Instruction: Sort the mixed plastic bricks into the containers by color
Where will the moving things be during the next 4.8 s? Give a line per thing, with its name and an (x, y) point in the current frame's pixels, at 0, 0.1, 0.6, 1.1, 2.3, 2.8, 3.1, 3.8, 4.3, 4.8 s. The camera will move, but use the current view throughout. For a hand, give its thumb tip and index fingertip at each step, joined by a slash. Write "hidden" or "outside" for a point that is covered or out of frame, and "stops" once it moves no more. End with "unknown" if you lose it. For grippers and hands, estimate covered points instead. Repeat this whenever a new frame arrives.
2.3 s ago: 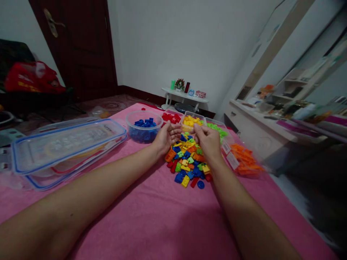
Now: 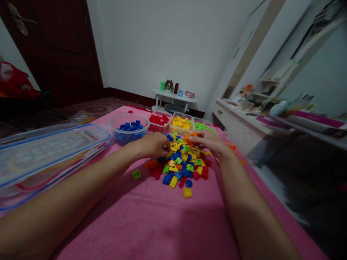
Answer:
left hand: (167, 154)/(169, 153) (168, 153)/(170, 152) (176, 152)/(178, 148) (188, 169)/(191, 161) (178, 144)/(181, 141) (179, 154)/(183, 152) (179, 156)/(183, 156) (184, 150)/(187, 139) (174, 128)/(174, 124) (171, 123)/(171, 122)
right hand: (188, 138)/(191, 142) (191, 136)/(194, 141) (222, 137)/(228, 135) (198, 156)/(192, 151) (200, 138)/(201, 138) (197, 151)/(196, 148) (205, 159)/(202, 155) (186, 148)/(187, 145) (174, 143)/(172, 139) (153, 176)/(150, 170)

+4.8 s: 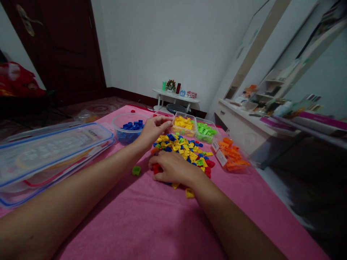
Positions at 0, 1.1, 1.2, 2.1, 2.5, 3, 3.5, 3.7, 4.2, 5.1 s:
orange rectangular brick: hidden (185, 135) (186, 135) (186, 133) (186, 134) (186, 133) (185, 142) (185, 145) (184, 154) (184, 154)
left hand: (174, 123)/(174, 121) (184, 141)/(184, 141) (183, 141)/(184, 140) (183, 137)/(182, 139) (183, 136)/(182, 137) (184, 138)/(182, 139) (180, 132)/(179, 132) (181, 133)/(180, 133) stops
right hand: (155, 176)/(152, 170) (177, 138)/(178, 131) (178, 139)/(178, 131) (179, 140)/(179, 131) (178, 139)/(179, 128) (177, 142)/(178, 130) (185, 147)/(183, 142) (184, 142)/(183, 136) (183, 137)/(182, 136) (181, 134)/(180, 131)

